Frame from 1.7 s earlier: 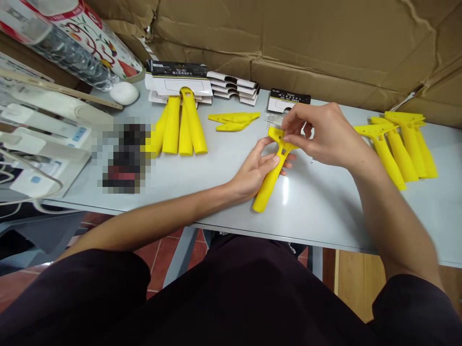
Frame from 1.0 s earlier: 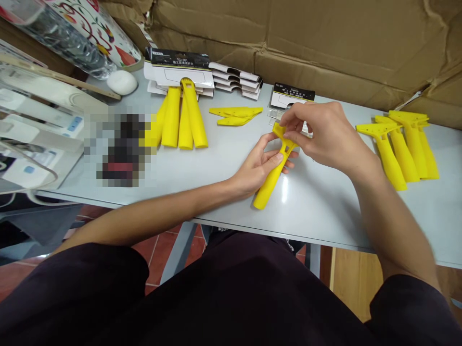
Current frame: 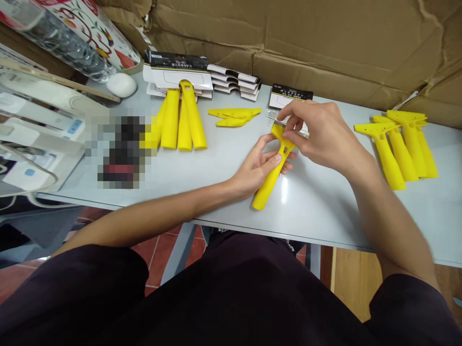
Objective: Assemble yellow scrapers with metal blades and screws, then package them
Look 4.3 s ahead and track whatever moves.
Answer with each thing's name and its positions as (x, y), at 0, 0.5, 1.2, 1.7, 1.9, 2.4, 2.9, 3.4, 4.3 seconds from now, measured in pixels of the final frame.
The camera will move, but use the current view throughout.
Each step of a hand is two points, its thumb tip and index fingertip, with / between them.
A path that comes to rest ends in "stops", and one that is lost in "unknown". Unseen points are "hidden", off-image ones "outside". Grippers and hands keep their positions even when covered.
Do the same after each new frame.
screwdriver with clear purple handle: hidden hidden (350, 151) (335, 144) (316, 144) (316, 134) (312, 137) stops
right hand: (280, 135)/(273, 126) (289, 121)/(290, 122) (349, 156)/(352, 149) (336, 151)/(330, 148) (319, 151)/(312, 149) (318, 138)/(307, 139) (318, 138)/(308, 143) (316, 135)/(305, 136) (313, 137)/(305, 139)

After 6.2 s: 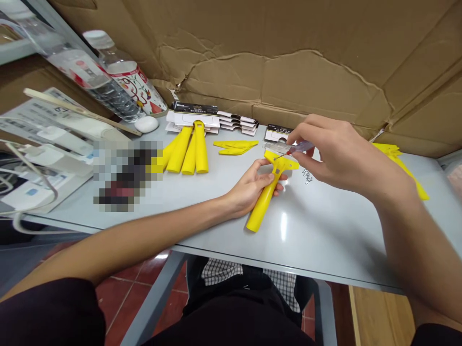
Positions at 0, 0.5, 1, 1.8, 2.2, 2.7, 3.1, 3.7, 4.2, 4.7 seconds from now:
screwdriver with clear purple handle: (294, 150) (294, 150) (294, 151) (293, 152) (303, 166) (302, 171) (303, 170) stops

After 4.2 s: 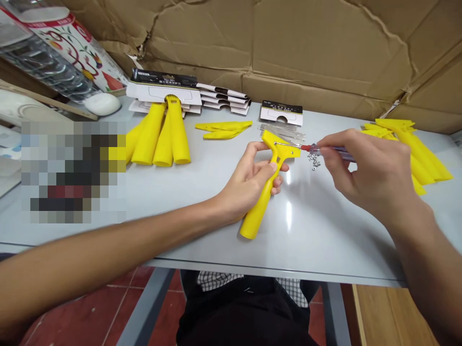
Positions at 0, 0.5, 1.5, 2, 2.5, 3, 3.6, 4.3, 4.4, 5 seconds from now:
right hand: (325, 151)/(319, 155) (325, 152)/(330, 153) (322, 150)/(326, 150) (318, 152)/(326, 154) (316, 155)/(328, 158) (315, 160)/(323, 157) (318, 159)/(322, 156) (331, 143)/(328, 157) (331, 144)/(328, 159) (320, 153)/(317, 154)

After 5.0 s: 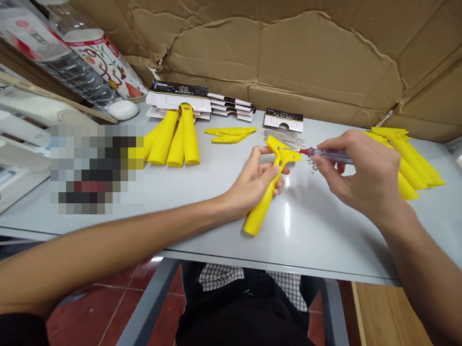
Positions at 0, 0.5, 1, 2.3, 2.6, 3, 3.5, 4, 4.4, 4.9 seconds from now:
screwdriver with clear purple handle: (317, 153) (318, 155) (316, 152) (320, 162) (324, 161) (320, 158) (321, 149) (317, 148) (320, 149) (318, 154)
right hand: (316, 157)/(314, 157) (325, 151)/(323, 155) (318, 157)/(318, 156) (313, 170)/(314, 171) (318, 170)/(318, 158) (318, 165)/(319, 157) (328, 153)/(326, 149) (323, 156)/(315, 151) (323, 156)/(316, 149) (319, 158)/(317, 157)

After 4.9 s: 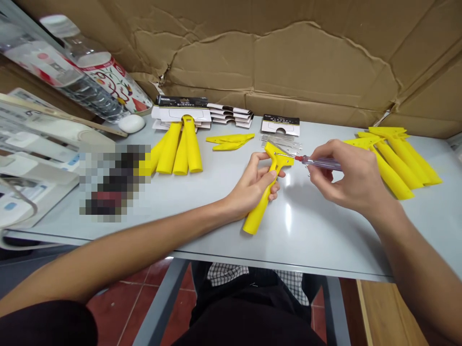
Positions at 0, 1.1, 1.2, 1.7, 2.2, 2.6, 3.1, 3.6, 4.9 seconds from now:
right hand: (311, 165)/(309, 164) (314, 154)/(323, 163) (315, 159)/(318, 156) (313, 159)/(315, 161) (315, 147)/(324, 169) (316, 154)/(316, 158) (319, 161)/(315, 154) (312, 156)/(316, 158) (316, 161)/(313, 161)

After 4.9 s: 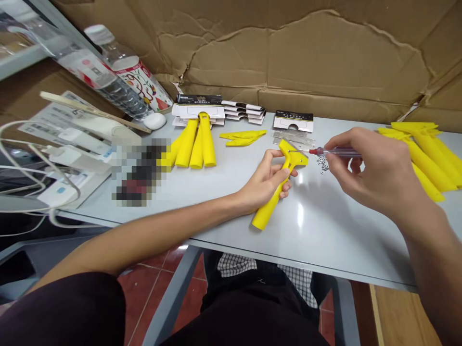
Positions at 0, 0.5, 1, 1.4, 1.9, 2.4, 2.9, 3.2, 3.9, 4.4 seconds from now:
screwdriver with clear purple handle: (325, 152) (326, 153) (329, 149) (325, 155) (326, 156) (327, 155) (325, 156) (335, 146) (324, 154) (328, 151)
left hand: (295, 168)/(285, 159) (294, 168)/(285, 159) (293, 168)/(286, 159) (294, 169)/(286, 159) (297, 169)/(286, 159) (296, 169)/(287, 159) (294, 168)/(289, 156) stops
right hand: (330, 157)/(327, 156) (328, 155)/(324, 156) (334, 152)/(322, 163) (323, 157)/(324, 156) (322, 158)/(324, 155) (324, 158)/(321, 156) (325, 159)/(316, 156) (336, 151)/(330, 150) (325, 162)/(310, 152) (327, 145)/(322, 147)

